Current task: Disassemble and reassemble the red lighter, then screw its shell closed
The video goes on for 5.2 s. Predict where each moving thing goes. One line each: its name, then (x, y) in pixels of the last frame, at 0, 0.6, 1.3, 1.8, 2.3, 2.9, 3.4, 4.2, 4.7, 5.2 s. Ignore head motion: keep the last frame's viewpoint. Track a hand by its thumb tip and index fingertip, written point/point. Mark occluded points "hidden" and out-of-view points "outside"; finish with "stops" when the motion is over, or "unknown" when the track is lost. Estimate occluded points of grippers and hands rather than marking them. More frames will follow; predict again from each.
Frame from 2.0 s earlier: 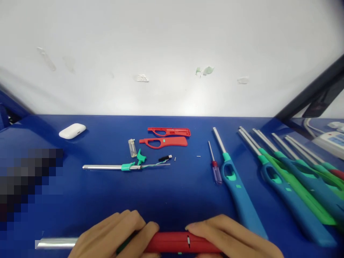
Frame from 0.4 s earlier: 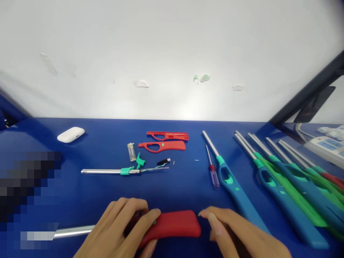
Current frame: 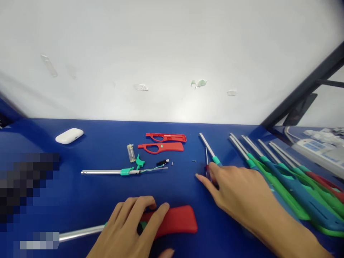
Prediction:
assembled red lighter: (149, 218) (150, 206) (150, 210) stops
small purple-handled screwdriver: (207, 168) (187, 174) stops
tiny silver screw: (194, 161) (194, 161) (194, 161) (194, 168) (193, 170) (193, 166) (183, 194) hidden hidden hidden
right hand: (205, 173)/(216, 181) (220, 133)/(219, 140) (199, 159)/(199, 163) (198, 163)/(199, 170) (195, 167)/(196, 170) (194, 162)/(197, 171) (181, 193)/(185, 199) (182, 190)/(176, 197) (186, 193)/(181, 204) (191, 194)/(184, 206)

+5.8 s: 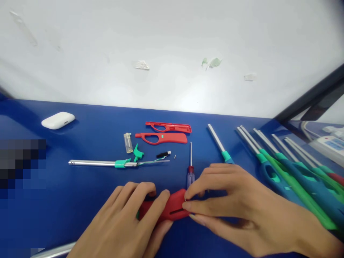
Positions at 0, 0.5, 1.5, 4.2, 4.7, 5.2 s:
small purple-handled screwdriver: (191, 169) (191, 169) (191, 169) (208, 203) (216, 196) (216, 194)
right hand: (196, 215)/(186, 217) (195, 209)/(184, 209) (200, 206)/(177, 200) unknown

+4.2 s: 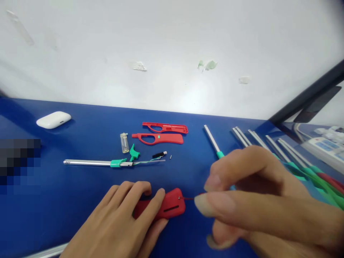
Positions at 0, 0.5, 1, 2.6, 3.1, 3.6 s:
small purple-handled screwdriver: hidden (205, 192) hidden hidden (203, 187) (191, 200)

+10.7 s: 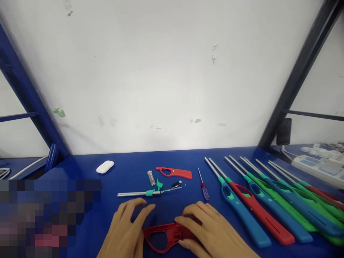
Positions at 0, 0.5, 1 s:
metal lighter barrel with green collar and wires: (149, 193) (150, 194) (147, 219)
left hand: (138, 214)/(152, 198) (154, 202)/(152, 193) (141, 221)/(147, 216)

